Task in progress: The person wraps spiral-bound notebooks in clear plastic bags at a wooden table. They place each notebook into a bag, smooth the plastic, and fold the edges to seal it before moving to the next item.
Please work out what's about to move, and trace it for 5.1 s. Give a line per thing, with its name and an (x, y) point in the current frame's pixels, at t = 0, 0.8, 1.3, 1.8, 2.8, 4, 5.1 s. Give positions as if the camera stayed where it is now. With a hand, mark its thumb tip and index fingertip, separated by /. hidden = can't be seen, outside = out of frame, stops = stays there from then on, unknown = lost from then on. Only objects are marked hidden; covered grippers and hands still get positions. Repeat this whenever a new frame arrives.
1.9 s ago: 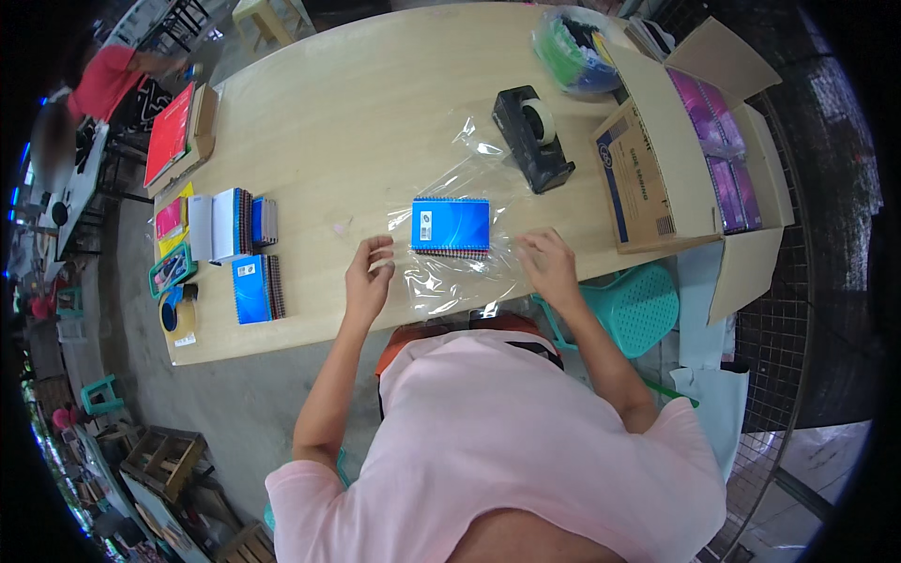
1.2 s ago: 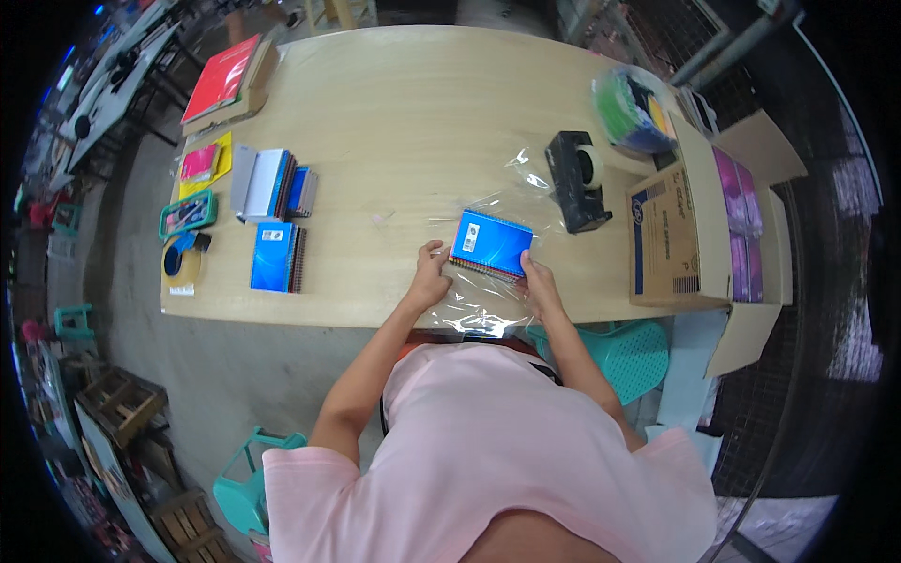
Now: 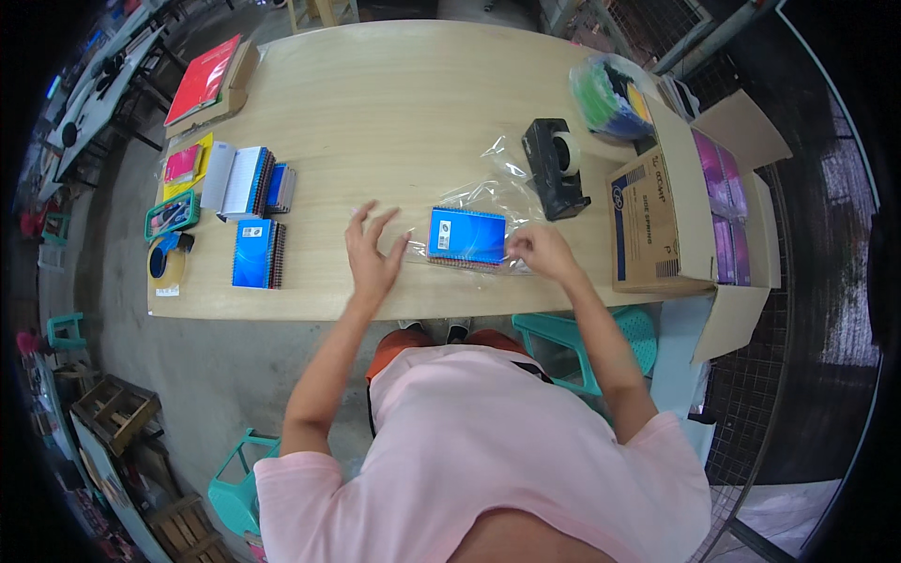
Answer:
stack of blue spiral notebooks: (467, 236) (466, 235) (463, 235) (447, 236) (465, 233) (465, 238) (481, 239)
clear plastic wrapping sheet: (472, 231) (463, 229) (461, 232) (451, 233) (460, 235) (469, 241) (477, 240)
left hand: (413, 242)/(408, 227) (483, 290)/(488, 251) (485, 287)/(490, 247) (484, 278)/(481, 244) (486, 265)/(465, 230) (446, 261)/(452, 239) (433, 275)/(399, 254)
right hand: (513, 254)/(513, 249) (482, 211)/(470, 172) (475, 200)/(472, 195) (462, 225)/(463, 227) (462, 248)/(461, 238) (579, 191)/(580, 196) (496, 234)/(504, 198)

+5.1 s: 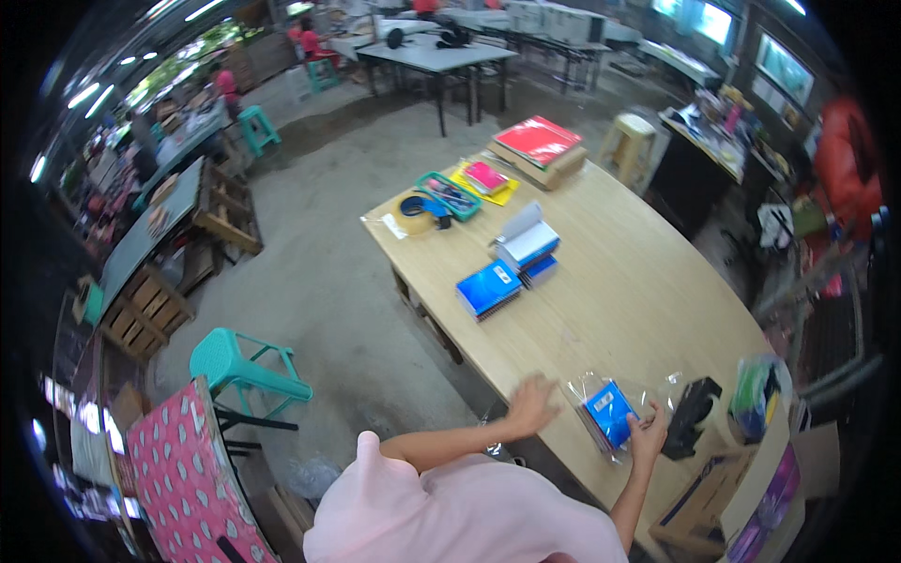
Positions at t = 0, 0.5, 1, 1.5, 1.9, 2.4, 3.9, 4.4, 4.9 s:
stack of blue spiral notebooks: (608, 415) (614, 400) (605, 395) stops
clear plastic wrapping sheet: (608, 412) (614, 397) (605, 395) (607, 393) (617, 394) (608, 404) stops
left hand: (563, 410)/(555, 378) (613, 414)/(595, 375) (589, 422)/(591, 365) (597, 412)/(602, 392) (589, 421)/(608, 403) (575, 422)/(608, 399) (566, 423)/(610, 408) (571, 422)/(605, 407) (569, 423)/(602, 406)
right hand: (623, 418)/(646, 400) (611, 394)/(634, 372) (588, 407)/(627, 382) (620, 412)/(631, 403) (655, 377)/(664, 375) (636, 406)/(633, 402) (603, 393)/(633, 360) (612, 382)/(628, 363) (687, 419)/(694, 425)

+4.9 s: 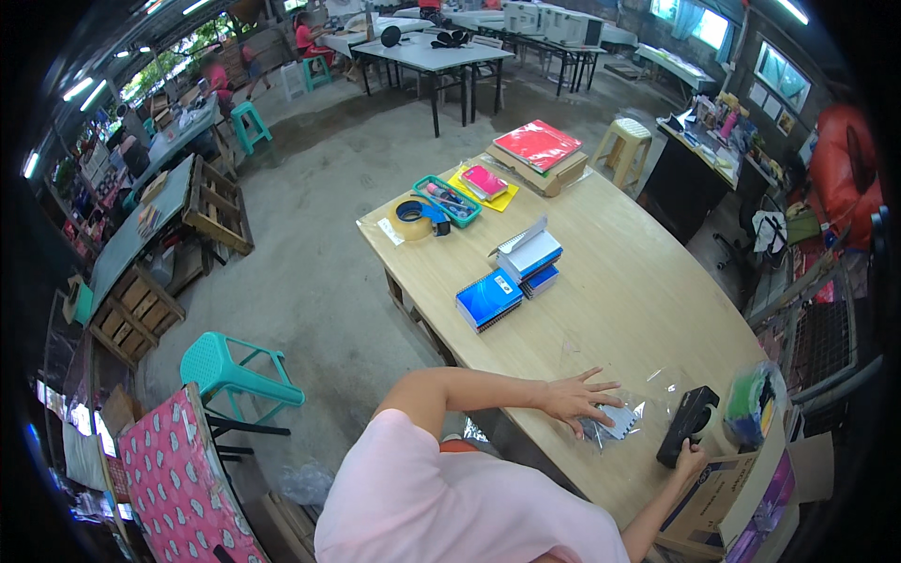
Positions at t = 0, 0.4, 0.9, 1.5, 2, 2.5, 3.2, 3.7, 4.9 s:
left hand: (575, 443)/(610, 427) (576, 442)/(613, 426) (570, 436)/(606, 424) (573, 437)/(603, 424) (620, 414)/(634, 397) (596, 424)/(601, 410) (599, 419)/(608, 409) (597, 427)/(604, 422) (606, 426)/(609, 424)
right hand: (688, 442)/(694, 448) (697, 446)/(692, 451) (658, 459)/(661, 454) (607, 412)/(649, 373) (603, 435)/(626, 421) (607, 430)/(618, 427) (609, 427)/(615, 417) (688, 452)/(684, 456) (639, 438)/(665, 425)

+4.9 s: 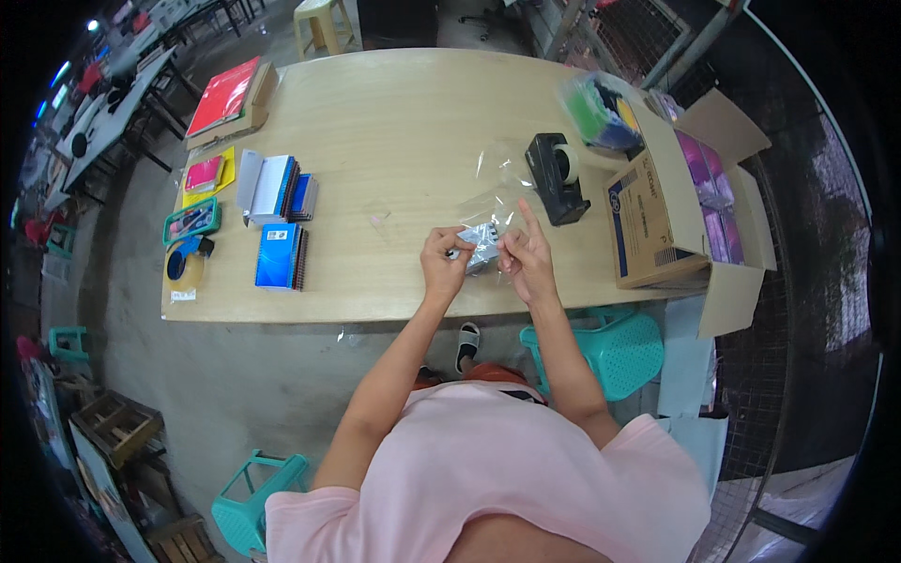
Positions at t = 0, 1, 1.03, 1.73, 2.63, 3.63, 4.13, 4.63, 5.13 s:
left hand: (471, 250)/(471, 246) (475, 250)/(482, 244) (476, 252)/(483, 243) (494, 253)/(487, 244) (483, 264)/(485, 251) (481, 267)/(478, 231) (430, 395)/(402, 378) (421, 429)/(417, 426) (384, 429)/(383, 426)
right hand: (505, 236)/(521, 201) (533, 248)/(531, 229) (533, 246)/(531, 229) (502, 236)/(517, 211) (486, 247)/(523, 212) (484, 275)/(514, 238) (460, 375)/(448, 359) (386, 346)/(378, 334) (372, 338)/(367, 331)

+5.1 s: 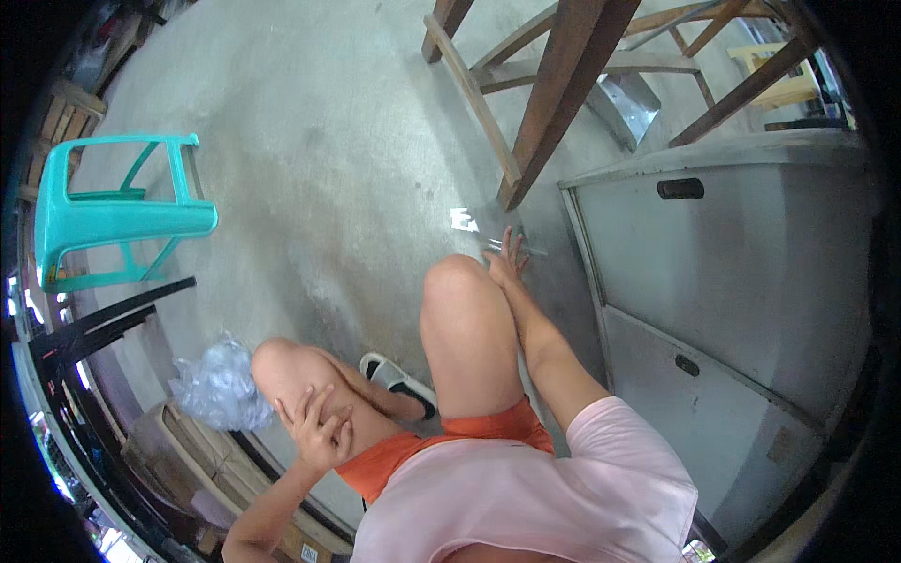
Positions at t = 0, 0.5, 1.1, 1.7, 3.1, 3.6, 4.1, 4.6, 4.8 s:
clear plastic wrapping sheet: (474, 229) (428, 169) hidden hidden hidden hidden hidden hidden hidden
left hand: (347, 422)/(349, 414) (363, 446)/(359, 423) unknown
right hand: (481, 271)/(488, 255) (447, 219)/(426, 209) unknown

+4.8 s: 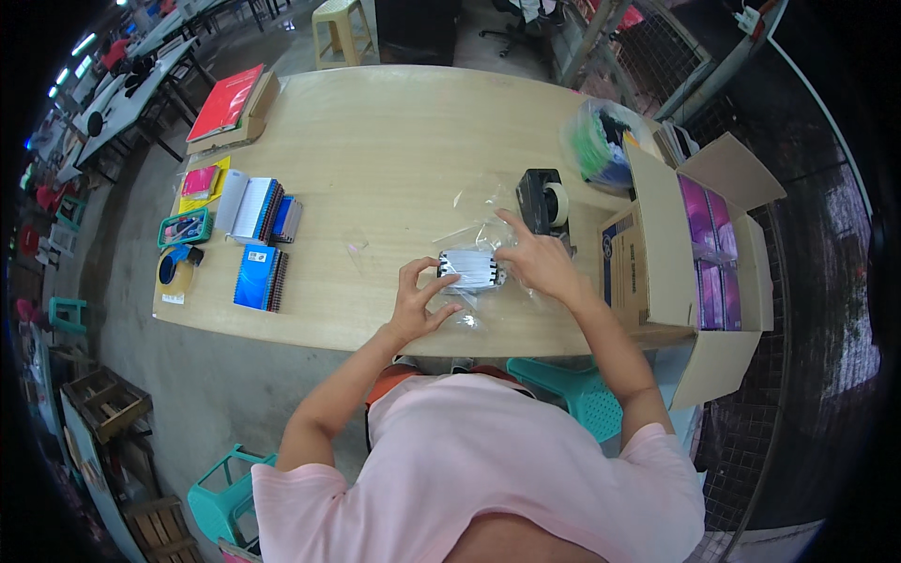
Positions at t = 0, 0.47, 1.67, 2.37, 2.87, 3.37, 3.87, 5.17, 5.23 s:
left hand: (456, 307)/(450, 272) (438, 319)/(471, 282) (436, 355)/(454, 331) (442, 314)/(464, 278) (439, 320)/(466, 282) (440, 318)/(466, 281) (444, 316)/(467, 281) (450, 284)/(454, 250) (451, 291)/(456, 264)
right hand: (514, 267)/(504, 259) (495, 265)/(494, 260) (466, 274)/(478, 245) (497, 246)/(503, 253) (565, 237)/(567, 237) (565, 261)/(564, 266) (470, 266)/(477, 265) (519, 268)/(534, 251) (508, 282)/(520, 266)

